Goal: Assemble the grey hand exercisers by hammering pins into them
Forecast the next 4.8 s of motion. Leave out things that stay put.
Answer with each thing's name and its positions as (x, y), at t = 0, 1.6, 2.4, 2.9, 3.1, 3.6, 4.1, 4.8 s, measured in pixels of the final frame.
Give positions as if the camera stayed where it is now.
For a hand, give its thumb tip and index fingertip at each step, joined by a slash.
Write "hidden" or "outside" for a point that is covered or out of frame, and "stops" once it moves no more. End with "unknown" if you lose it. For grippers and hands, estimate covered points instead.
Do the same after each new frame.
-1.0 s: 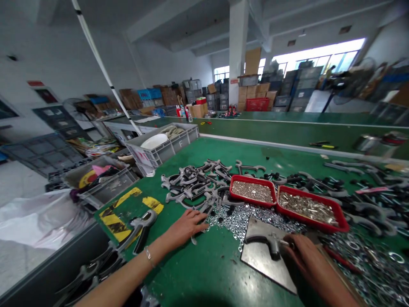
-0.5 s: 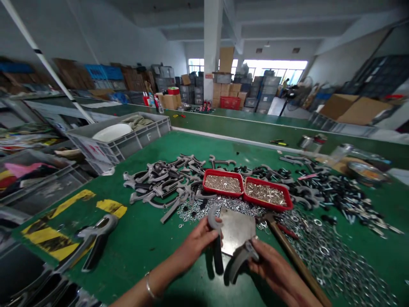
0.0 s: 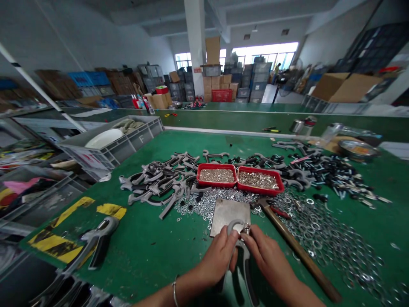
grey exerciser handle with spring fitted: (246, 269) (231, 231) (230, 231) (231, 232) (230, 232) (238, 229) (238, 228) (235, 220)
grey hooked exerciser handle: (230, 247) (224, 218) (234, 214) (238, 213) (237, 212) (237, 214) (236, 212) (239, 210)
wooden-handled claw hammer: (291, 241) (291, 241) (291, 241) (291, 241) (291, 241) (264, 208) (265, 219) (276, 234)
left hand: (236, 232)/(239, 242) (250, 179)/(249, 182) (232, 212)/(229, 215) (238, 217)/(235, 217) (238, 218)/(235, 217) (239, 229)/(236, 217) (235, 229)/(236, 217) (236, 222)/(229, 201)
right hand: (243, 236)/(243, 240) (257, 179)/(258, 179) (255, 177)/(254, 176) (245, 206)/(246, 213) (246, 205)/(247, 212) (261, 214)/(262, 212) (267, 227)/(265, 227) (278, 234)/(277, 242)

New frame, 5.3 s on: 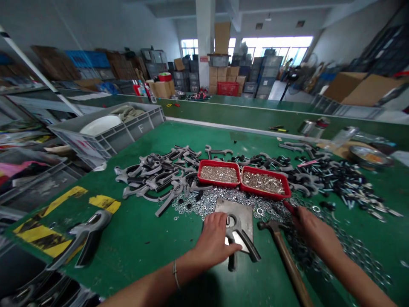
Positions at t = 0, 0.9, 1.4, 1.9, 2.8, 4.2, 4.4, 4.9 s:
grey exerciser handle with spring fitted: (231, 245) (228, 230) (230, 229) (228, 235) (228, 235) (226, 236) (227, 236) (221, 249)
grey hooked exerciser handle: (245, 240) (241, 243) (243, 241) (242, 236) (242, 236) (242, 249) (242, 248) (242, 240)
red-handled screwdriver: (291, 208) (250, 216) (261, 197) hidden hidden (265, 207) stops
left hand: (237, 242)/(229, 216) (231, 239)/(228, 223) (233, 236)/(228, 219) (212, 169)/(214, 171) (217, 175)/(214, 171) (219, 225)/(221, 224) (231, 222)/(231, 224) (237, 225)/(232, 227)
right hand: (294, 217)/(297, 219) (241, 215)/(244, 218) (255, 202)/(249, 210) (235, 178)/(236, 181) (241, 194)/(242, 198) (240, 225)/(236, 229) (239, 229)/(236, 231) (282, 232)/(276, 227)

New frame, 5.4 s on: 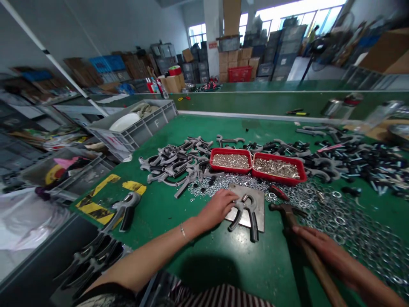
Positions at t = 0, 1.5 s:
wooden-handled claw hammer: (305, 247) (294, 215)
left hand: (234, 210)/(239, 207) (247, 190)/(248, 194)

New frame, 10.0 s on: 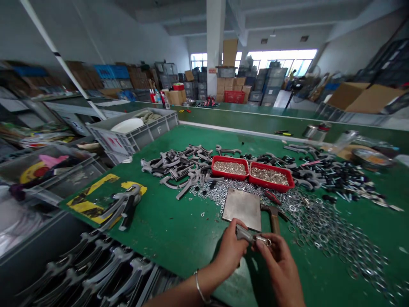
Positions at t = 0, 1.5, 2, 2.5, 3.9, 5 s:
grey exerciser handle with black grip: (244, 235) hidden hidden (246, 216) (246, 217) (243, 224)
steel coil spring: (262, 241) hidden hidden (247, 206) (244, 204) (242, 214)
black-knobbed adjusting screw: hidden (350, 198) (312, 203) (312, 199) (257, 222) (250, 228)
right hand: (260, 241)/(262, 236) (339, 203)/(337, 199) (312, 208)/(311, 208) (313, 204)/(306, 199) (269, 233)/(260, 221) (254, 227)/(246, 247)

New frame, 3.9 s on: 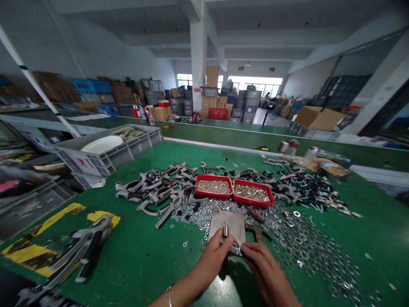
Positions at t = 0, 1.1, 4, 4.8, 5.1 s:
wooden-handled claw hammer: (259, 240) (259, 240) hidden (267, 252) (268, 241)
grey exerciser handle with black grip: (228, 245) (226, 253) (232, 223) stops
steel coil spring: (226, 230) (224, 241) (244, 220) (236, 219) (237, 219)
black-knobbed adjusting screw: (239, 251) (233, 258) hidden hidden hidden
left hand: (234, 235)/(235, 240) (230, 246)/(230, 251) (252, 200)/(255, 200) (229, 212)/(228, 216) (234, 217)/(232, 215)
right hand: (251, 263)/(242, 249) (236, 257)/(230, 281) unknown

